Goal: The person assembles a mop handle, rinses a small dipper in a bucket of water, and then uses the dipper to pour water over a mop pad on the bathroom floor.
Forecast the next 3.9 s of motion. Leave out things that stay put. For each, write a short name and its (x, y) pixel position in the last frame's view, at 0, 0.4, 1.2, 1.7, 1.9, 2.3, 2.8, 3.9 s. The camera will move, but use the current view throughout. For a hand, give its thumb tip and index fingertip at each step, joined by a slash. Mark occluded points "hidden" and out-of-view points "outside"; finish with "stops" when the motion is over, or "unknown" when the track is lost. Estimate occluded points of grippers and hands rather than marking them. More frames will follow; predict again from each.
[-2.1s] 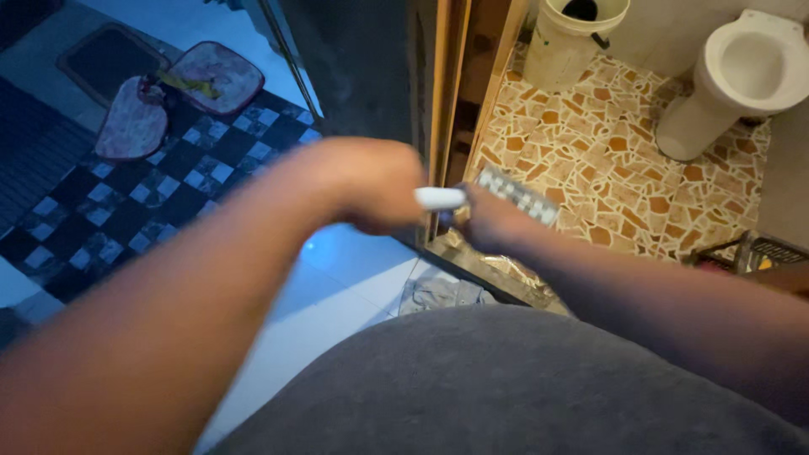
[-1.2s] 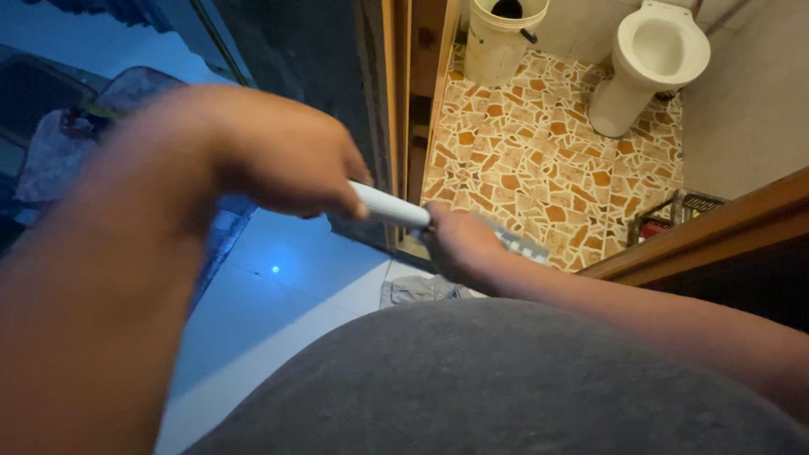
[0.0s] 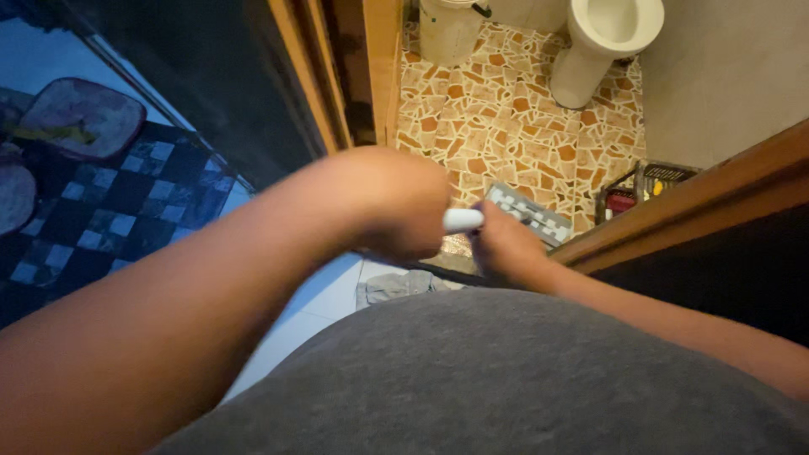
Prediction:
flat mop with white grip and gray head: (475, 219) (540, 202) (476, 166) (601, 146) (624, 147) (655, 111) (547, 144) (545, 126)
left hand: (418, 241)/(413, 238) (462, 246)/(482, 228) (453, 188)/(443, 187) (566, 189)/(562, 188) (582, 181)/(586, 182) (591, 146)/(591, 137) (484, 176)/(481, 168) (536, 169)/(496, 193)
right hand: (473, 230)/(476, 219) (500, 226)/(517, 202) (459, 182)/(456, 171) (555, 183)/(570, 159) (577, 184)/(604, 161) (603, 189)/(633, 176) (492, 180)/(522, 147) (543, 151)/(544, 158)

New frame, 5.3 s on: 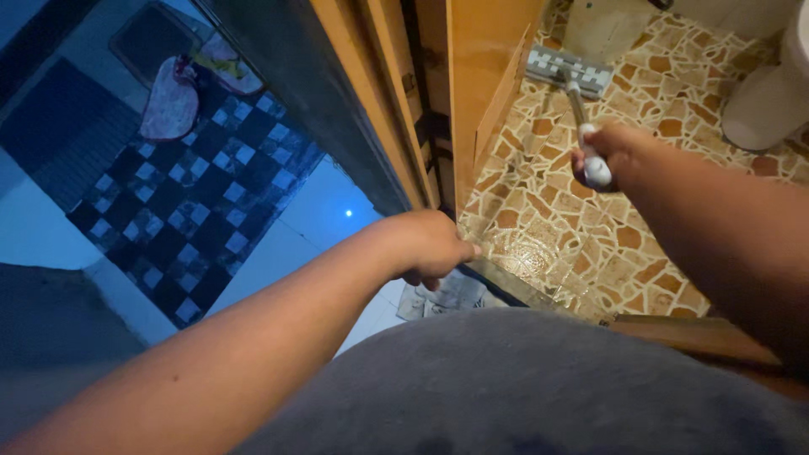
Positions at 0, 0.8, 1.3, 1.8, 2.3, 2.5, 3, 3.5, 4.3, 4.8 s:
flat mop with white grip and gray head: (579, 111) (573, 254) (524, 243) (496, 248) (555, 242) (616, 218) (712, 245) outside outside outside
left hand: (482, 249)/(440, 279) (497, 315)/(461, 319) (434, 304)/(408, 315) (410, 304)/(392, 311) (466, 298)/(431, 310) (478, 287)/(446, 302) (562, 281)/(534, 284) (539, 270)/(508, 283) (584, 251)/(546, 261) (614, 215)/(573, 230)
right hand: (588, 135)/(582, 146) (605, 339)/(614, 319) (549, 315)/(559, 300) (501, 307)/(520, 286) (573, 298)/(566, 303) (638, 260)/(629, 266) (733, 284)/(717, 292) outside (767, 246)/(766, 258) outside

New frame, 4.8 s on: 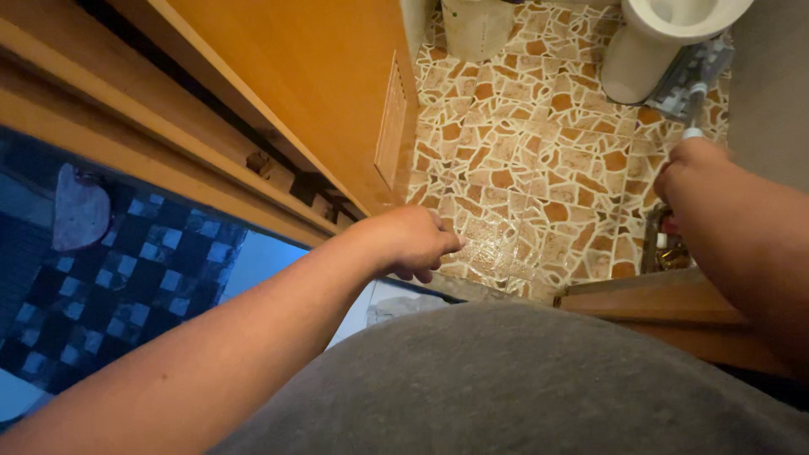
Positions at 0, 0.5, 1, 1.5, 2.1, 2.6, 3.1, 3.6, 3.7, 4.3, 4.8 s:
flat mop with white grip and gray head: (695, 114) (683, 159) (600, 231) (532, 214) (614, 69) (564, 127) (530, 101) (536, 83) (535, 101) (517, 178) (579, 70)
left hand: (461, 242)/(438, 261) (475, 250)/(459, 262) (427, 298)/(414, 305) (406, 290)/(397, 296) (425, 226)/(419, 236) (456, 215)/(438, 233) (452, 217)/(437, 235) (437, 217)/(432, 232) (445, 217)/(436, 232) (488, 227)/(477, 240) (443, 234)/(432, 246)
right hand: (657, 152)/(661, 155) (647, 208)/(653, 210) (566, 295)/(579, 290) (526, 281)/(529, 287) (599, 113)/(604, 117) (551, 201)/(556, 203) (525, 162)/(536, 167) (546, 133)/(548, 138) (540, 156)/(544, 169) (531, 261)/(525, 265) (588, 129)/(590, 128)

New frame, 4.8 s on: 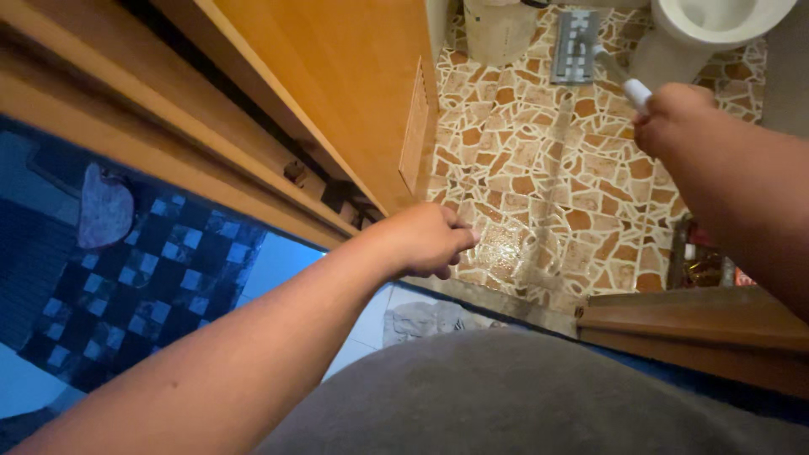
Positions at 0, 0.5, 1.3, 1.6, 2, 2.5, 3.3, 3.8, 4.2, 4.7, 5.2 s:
flat mop with white grip and gray head: (616, 72) (605, 179) (483, 176) (493, 144) (552, 217) (572, 190) (637, 160) (635, 229) (629, 200) (647, 201) (735, 184)
left hand: (479, 237)/(464, 248) (504, 257)/(491, 262) (450, 270)/(444, 277) (443, 271)/(433, 280) (511, 275)/(500, 280) (531, 269)/(523, 269) (500, 265)/(495, 265) (505, 272)/(495, 275) (517, 286)/(506, 288) (537, 283)/(524, 285) (502, 280)/(497, 280)
right hand: (622, 133)/(624, 132) (607, 257)/(611, 252) (511, 250)/(514, 239) (538, 192)/(543, 203) (624, 314)/(625, 320) (597, 278)/(598, 282) (661, 212)/(660, 217) (652, 289)/(654, 292) (622, 238)/(621, 253) (666, 251)/(662, 252) (706, 261)/(696, 235)

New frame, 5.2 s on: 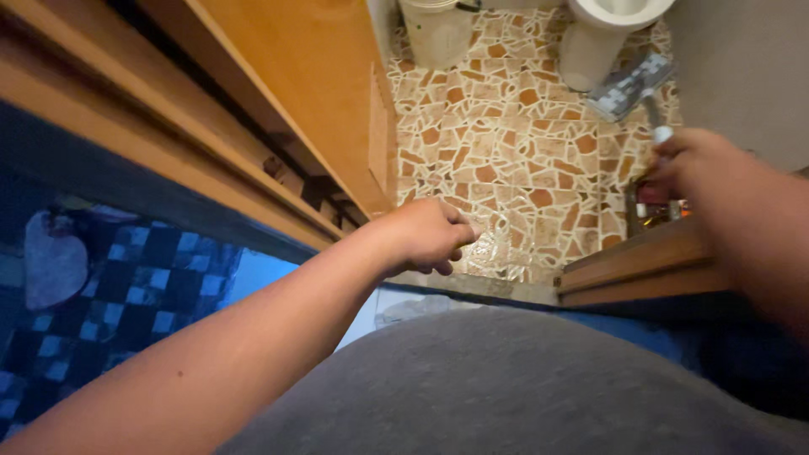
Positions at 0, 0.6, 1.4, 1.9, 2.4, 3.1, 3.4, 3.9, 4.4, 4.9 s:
flat mop with white grip and gray head: (655, 114) (564, 202) (521, 83) (477, 179) (357, 305) (344, 295) (321, 317) (321, 323) (312, 346) (426, 290)
left hand: (476, 232)/(472, 238) (466, 251)/(462, 255) (427, 237)/(419, 252) (435, 259)/(432, 269) (319, 378)/(304, 359) (268, 344)/(265, 338) (219, 372)/(227, 360) (215, 365)/(214, 355) (180, 427)/(187, 396) (347, 341)/(342, 330)
right hand: (646, 184)/(634, 166) (555, 275)/(560, 270) (536, 111)/(537, 117) (473, 228)/(474, 237) (334, 310)/(330, 341) (418, 306)/(420, 323) (421, 308)/(425, 323) (409, 318)/(413, 334) (328, 372)/(340, 308) (420, 311)/(436, 269)

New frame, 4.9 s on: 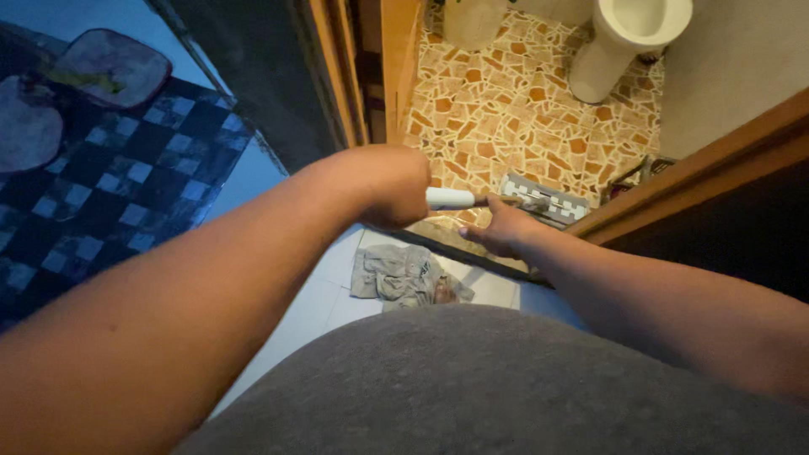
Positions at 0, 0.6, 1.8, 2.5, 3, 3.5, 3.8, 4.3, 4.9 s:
flat mop with white grip and gray head: (483, 200) (404, 193) (513, 49) (552, 27) outside outside outside outside outside
left hand: (417, 212)/(408, 208) (313, 230)/(311, 227) (489, 64)/(493, 68) (534, 49)/(535, 45) outside outside outside outside outside
right hand: (458, 232)/(477, 201) (384, 220)/(395, 203) (465, 93)/(453, 69) (523, 88)/(516, 49) (551, 30)/(559, 6) outside outside outside outside

